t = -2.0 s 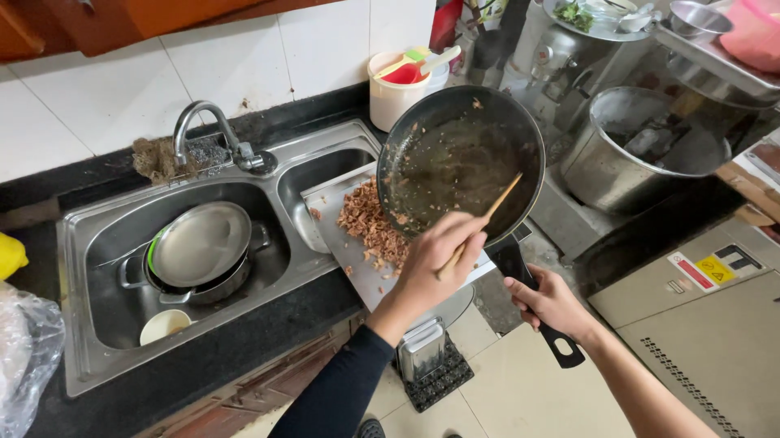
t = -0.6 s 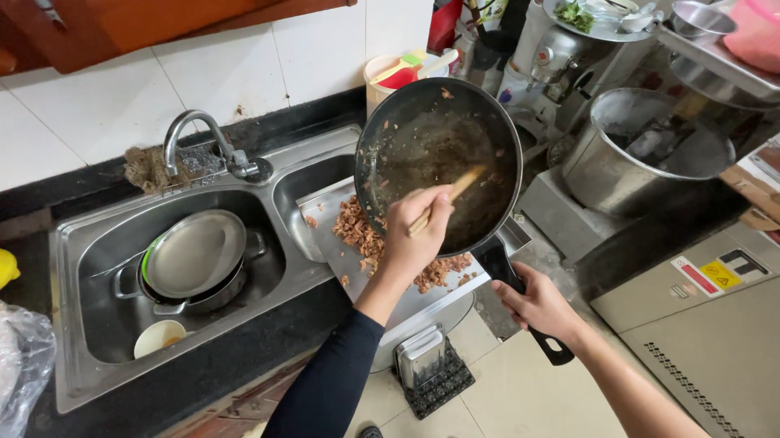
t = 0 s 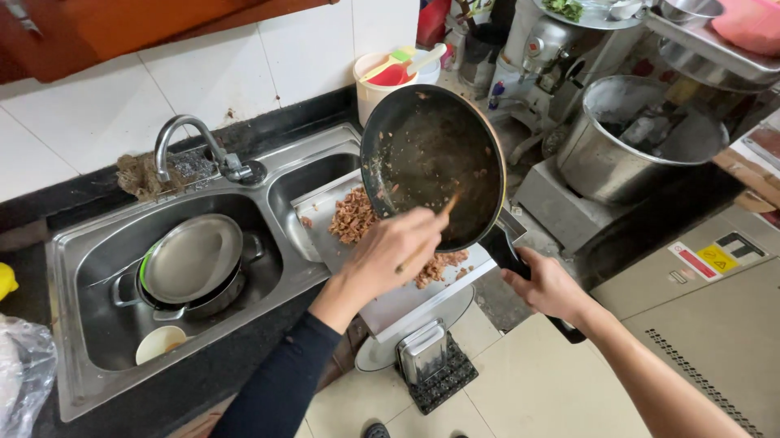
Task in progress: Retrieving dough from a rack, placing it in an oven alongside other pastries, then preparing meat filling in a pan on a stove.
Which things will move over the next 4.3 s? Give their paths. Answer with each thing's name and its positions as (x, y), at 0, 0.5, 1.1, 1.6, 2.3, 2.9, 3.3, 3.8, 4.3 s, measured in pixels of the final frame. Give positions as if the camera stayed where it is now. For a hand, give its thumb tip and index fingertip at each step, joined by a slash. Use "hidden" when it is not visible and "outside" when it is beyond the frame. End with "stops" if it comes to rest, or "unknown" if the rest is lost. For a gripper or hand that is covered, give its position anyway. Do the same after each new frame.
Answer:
black frying pan: (433, 165) (429, 169) (424, 169) (428, 159) (438, 154) (444, 155) (441, 155) (424, 166) (413, 172)
pair of wooden chopsticks: (431, 229) (426, 239) (432, 232) (452, 273) (452, 267) (432, 270) (432, 262) (385, 239) (388, 246)
left hand: (437, 249)/(448, 236) (425, 266)/(432, 251) (429, 252)/(435, 232) (451, 282)/(459, 268) (446, 286)/(451, 269) (434, 292)/(432, 277) (432, 283)/(431, 264) (377, 261)/(390, 236) (379, 259)/(391, 246)
right hand: (502, 274)/(508, 259) (505, 271)/(512, 257) (506, 271)/(514, 258) (506, 269)/(517, 252) (514, 270)/(524, 248) (516, 270)/(527, 250) (513, 269)/(525, 252) (522, 273)/(528, 253) (518, 271)/(521, 245)

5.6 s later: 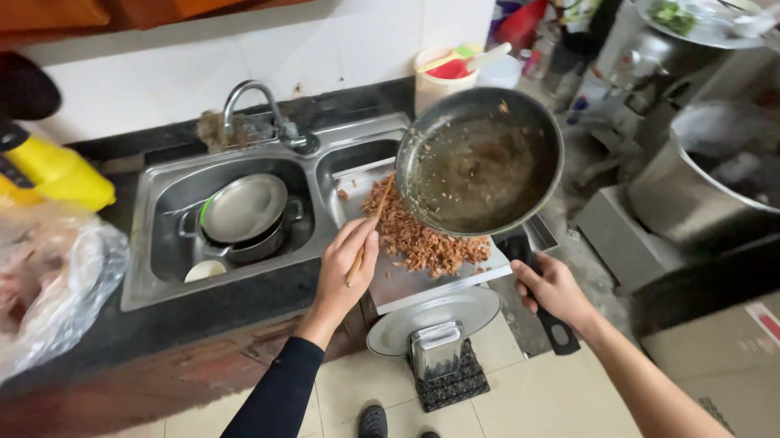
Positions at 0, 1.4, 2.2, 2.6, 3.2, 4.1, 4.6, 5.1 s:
black frying pan: (479, 162) outside outside outside outside outside outside outside
pair of wooden chopsticks: (370, 229) outside outside outside outside outside outside outside
left hand: (376, 235)/(375, 218) outside outside outside outside outside outside outside
right hand: (513, 265)/(518, 275) (62, 251)/(79, 257) outside outside outside outside outside outside

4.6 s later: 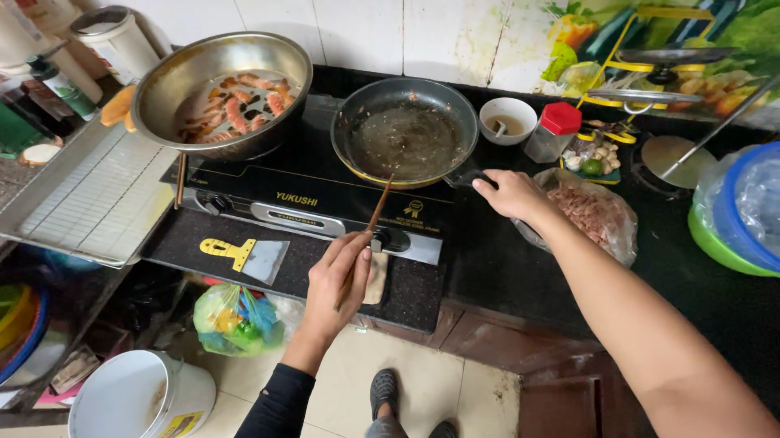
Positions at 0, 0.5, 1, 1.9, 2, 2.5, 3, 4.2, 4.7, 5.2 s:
black frying pan: (405, 133) (363, 155) stops
pair of wooden chopsticks: (366, 238) (426, 263) (453, 285) (399, 267) stops
small clear plastic bag: (585, 217) (585, 217) (607, 274) (568, 273) (581, 283) (595, 310) (595, 337) (586, 185) (369, 139) (380, 141)
pile of pink sliced meat: (586, 213) (586, 213) (605, 271) (567, 266) (570, 270) (584, 295) (584, 324) (569, 209) (360, 153) (371, 144)
left hand: (367, 251)/(369, 233) (410, 297)/(427, 278) (447, 316)/(466, 288) (501, 335)/(509, 312) (496, 312)/(498, 292) (545, 302)/(531, 260) (563, 347)/(542, 297) (549, 214)/(509, 186) (341, 132)/(334, 151) (337, 90)/(347, 126)
right hand: (475, 181)/(486, 172) (542, 190)/(553, 180) (637, 283)/(647, 278) (653, 310)/(637, 310) (688, 319)/(665, 319) (673, 350)/(663, 340) (592, 346)/(601, 329) (585, 227)/(582, 226) (391, 136)/(402, 152) (411, 131)/(412, 156)

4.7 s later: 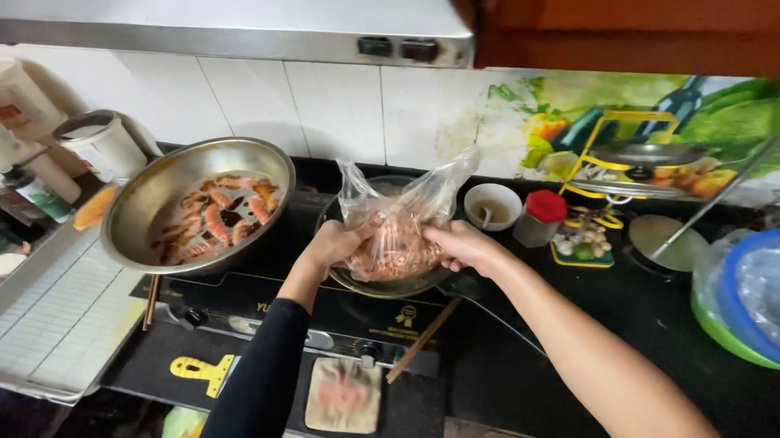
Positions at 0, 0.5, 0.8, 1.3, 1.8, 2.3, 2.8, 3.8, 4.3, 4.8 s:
small clear plastic bag: (396, 225) (395, 215) (399, 217) (390, 206) (374, 197) (374, 197) (375, 172) (379, 151) (380, 160) (388, 157)
pile of pink sliced meat: (394, 247) (388, 220) (389, 222) (377, 212) (355, 204) (345, 222) (335, 207) stops
left hand: (373, 225)/(364, 240) (368, 185)/(374, 214) (382, 210)/(380, 215) (363, 191)/(357, 192) (355, 160)/(352, 171) (367, 151)/(372, 148) (363, 121)/(364, 124) (388, 129)/(396, 114) (371, 158)/(362, 95) (396, 175)/(408, 137)
right hand: (423, 227)/(431, 239) (437, 215)/(437, 238) (441, 222)/(442, 228) (445, 200)/(457, 221) (430, 171)/(436, 198) (434, 169)/(437, 171) (448, 140)/(444, 154) (383, 188)/(439, 136) (418, 173)/(412, 169) (400, 161)/(412, 147)

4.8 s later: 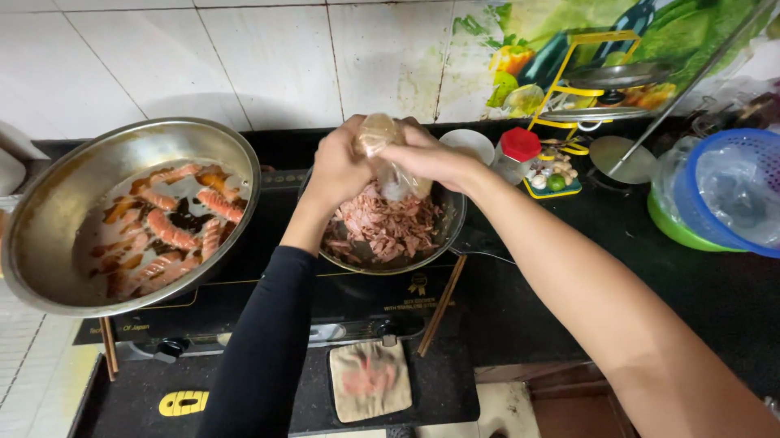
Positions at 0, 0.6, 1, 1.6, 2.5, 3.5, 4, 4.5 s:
small clear plastic bag: (389, 155) (343, 157) (351, 171) (391, 135) outside outside hidden hidden
black stove knob: (389, 331) (389, 331) (389, 331) (389, 331) hidden hidden hidden (364, 305)
left hand: (385, 168)/(385, 122) (325, 153)/(329, 156) (339, 164)/(327, 184) (352, 135)/(345, 124) outside (758, 375)/outside (362, 252)/(345, 246) (356, 312)/(355, 291)
right hand: (380, 149)/(383, 130) (406, 152)/(407, 171) (398, 161)/(403, 169) (480, 133)/(472, 134) outside outside (464, 211)/(454, 214) (390, 284)/(397, 308)

